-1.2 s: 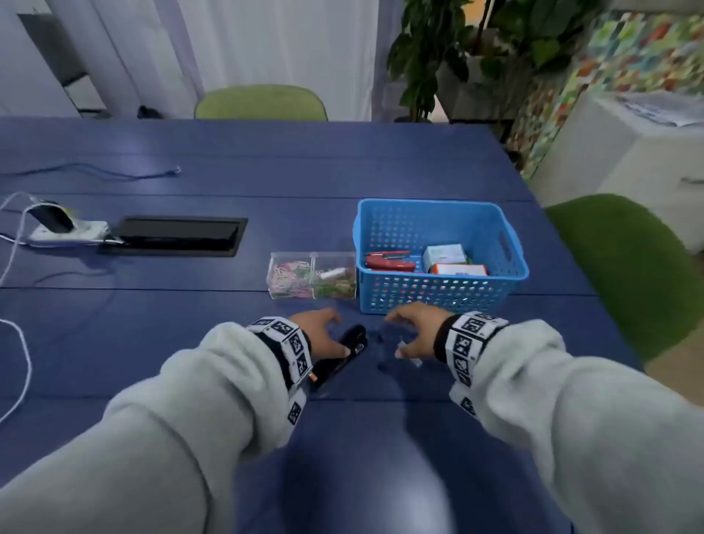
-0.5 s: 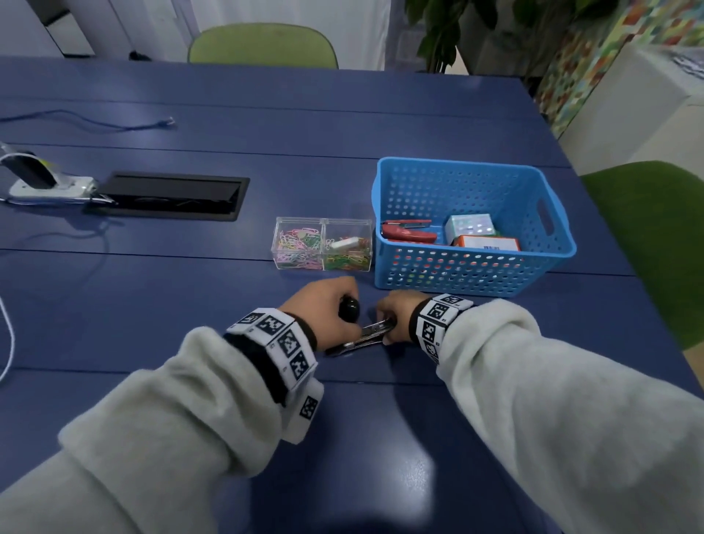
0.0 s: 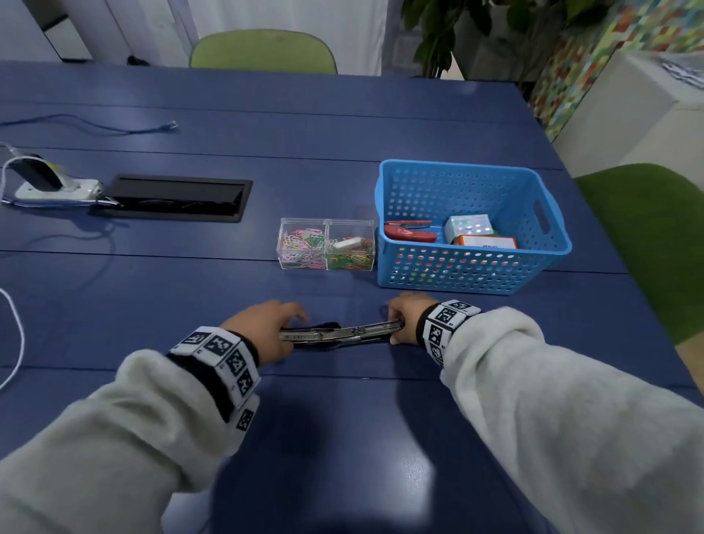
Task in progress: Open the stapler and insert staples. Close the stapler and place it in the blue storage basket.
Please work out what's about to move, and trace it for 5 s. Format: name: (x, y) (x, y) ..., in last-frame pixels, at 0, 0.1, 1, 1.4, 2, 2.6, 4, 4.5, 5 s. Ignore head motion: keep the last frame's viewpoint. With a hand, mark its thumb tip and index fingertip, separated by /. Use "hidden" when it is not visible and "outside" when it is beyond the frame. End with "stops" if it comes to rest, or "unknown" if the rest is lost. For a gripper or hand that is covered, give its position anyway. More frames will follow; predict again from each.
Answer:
black stapler: (339, 335) (342, 334) (369, 337) (369, 338) (367, 338) (350, 335) (388, 329) (381, 333) (393, 314)
strip of staples: hidden hidden (427, 329) (417, 315) (394, 324) hidden hidden hidden hidden
left hand: (289, 344)/(308, 318) (297, 346)/(328, 318) (324, 342)/(369, 323) (325, 342)/(369, 323) (328, 341)/(370, 323) (327, 348)/(341, 312) (370, 345)/(373, 316) (361, 339)/(362, 319) (370, 327)/(376, 297)
right hand: (388, 340)/(392, 322) (389, 340)/(394, 322) (433, 337)/(438, 332) (420, 319)/(414, 315) (401, 324)/(395, 315) (376, 340)/(378, 331) (394, 346)/(400, 327) (388, 321)/(398, 332) (403, 302)/(416, 320)

